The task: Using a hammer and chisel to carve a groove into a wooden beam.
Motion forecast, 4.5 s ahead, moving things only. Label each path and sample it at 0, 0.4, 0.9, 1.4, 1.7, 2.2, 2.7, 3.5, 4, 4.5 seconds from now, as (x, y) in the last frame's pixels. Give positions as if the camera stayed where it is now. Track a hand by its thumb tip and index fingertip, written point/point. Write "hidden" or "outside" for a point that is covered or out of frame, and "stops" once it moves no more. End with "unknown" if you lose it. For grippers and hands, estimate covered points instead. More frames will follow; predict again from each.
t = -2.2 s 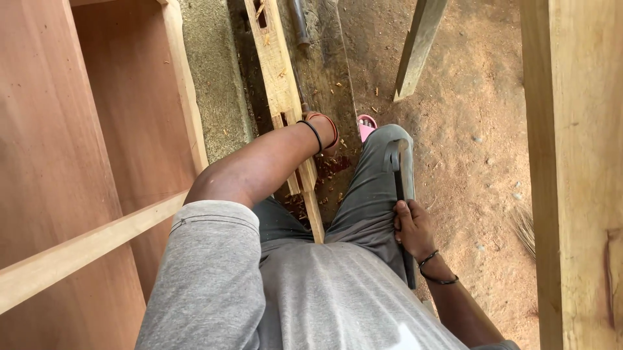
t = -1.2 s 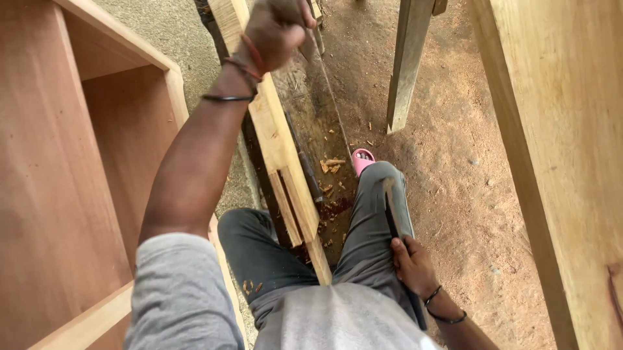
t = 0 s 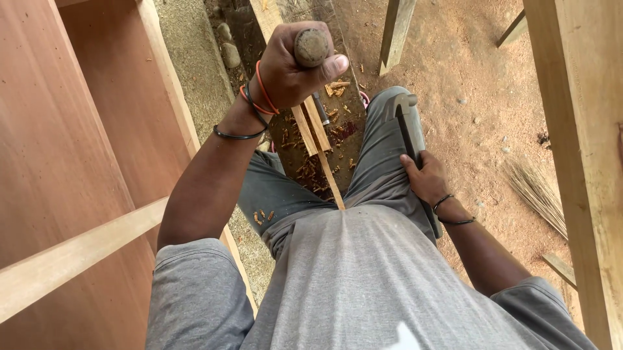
steel claw hammer: (412, 151) (414, 129) (420, 53) (369, 73) (359, 80) (353, 79) (381, 78) (397, 74) (404, 65) (376, 79)
wooden-handled chisel: (310, 51) (302, 44) (305, 46) hidden hidden hidden (313, 76) (292, 68) hidden hidden
left hand: (343, 62)/(322, 71) (337, 56)/(318, 62) (335, 59)/(324, 61) (335, 66)/(334, 56) (330, 66)/(314, 29) (328, 61)/(325, 55) (350, 87)/(346, 78) (314, 78)/(315, 67) (317, 83)/(316, 59) (335, 108)/(322, 103)
right hand: (404, 156)/(415, 166) (408, 149)/(419, 152) (416, 117)/(446, 79) (391, 142)/(410, 77) (388, 143)/(395, 84) (389, 149)/(396, 86) (394, 149)/(424, 84) (427, 162)/(469, 108) (417, 153)/(447, 96) (396, 153)/(412, 97)

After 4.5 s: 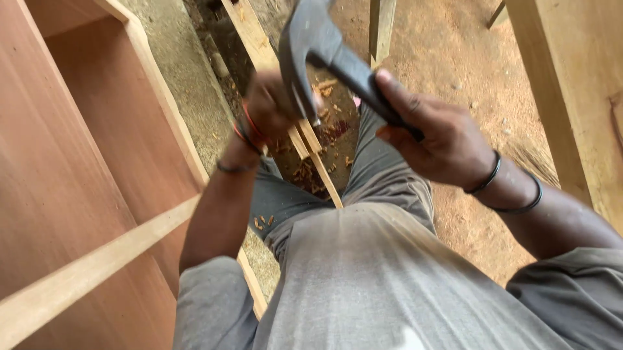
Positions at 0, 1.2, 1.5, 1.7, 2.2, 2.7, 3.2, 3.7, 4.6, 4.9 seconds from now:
steel claw hammer: (349, 68) (369, 74) (339, 105) (357, 84) (410, 94) (348, 105) (371, 107) (350, 122) (385, 98) (376, 109)
wooden-handled chisel: hidden (269, 77) (272, 83) (274, 86) (280, 95) (258, 52) (280, 103) hidden hidden hidden
left hand: (317, 103)/(304, 99) (314, 85)/(312, 71) (324, 115)/(317, 92) (318, 93)/(313, 92) (316, 101)/(311, 88) (288, 64)/(286, 62) (323, 112)/(322, 101) (312, 115)/(308, 104) (338, 119)/(328, 124) (335, 117)/(328, 111)
right hand: (380, 139)/(384, 80) (386, 144)/(404, 90) (379, 157)/(378, 96) (386, 150)/(395, 95) (409, 155)/(440, 84) (385, 163)/(385, 109) (398, 161)/(405, 97) (394, 173)/(399, 112) (411, 162)/(428, 96) (406, 171)/(418, 103)

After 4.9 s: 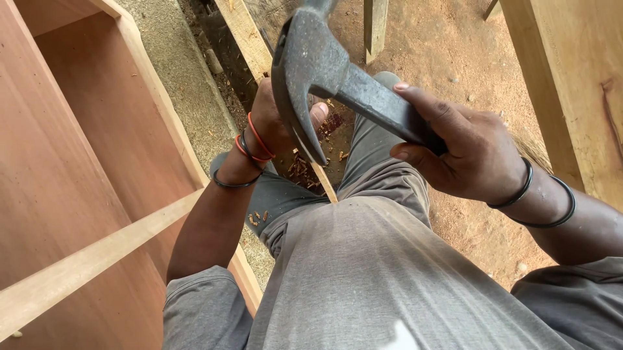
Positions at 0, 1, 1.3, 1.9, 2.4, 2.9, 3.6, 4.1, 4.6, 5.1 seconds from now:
steel claw hammer: (362, 95) (339, 117) (334, 109) (364, 108) (365, 100) (378, 98) (343, 133) (336, 136) (358, 121) (362, 148)
left hand: (324, 107)/(318, 101) (290, 109)/(291, 94) (314, 100)/(308, 90) (285, 118)/(285, 75) (330, 116)/(333, 106) (327, 121)/(327, 112) (316, 119)/(315, 109) (315, 126)/(313, 113) (319, 126)/(322, 117) (318, 138)/(319, 122)
right hand: (394, 158)/(403, 87) (384, 165)/(388, 104) (386, 165)/(388, 101) (391, 164)/(407, 100) (391, 161)/(399, 107) (400, 157)/(415, 95) (390, 173)/(397, 117) (383, 178)/(379, 123) (395, 175)/(396, 113) (396, 184)/(401, 122)

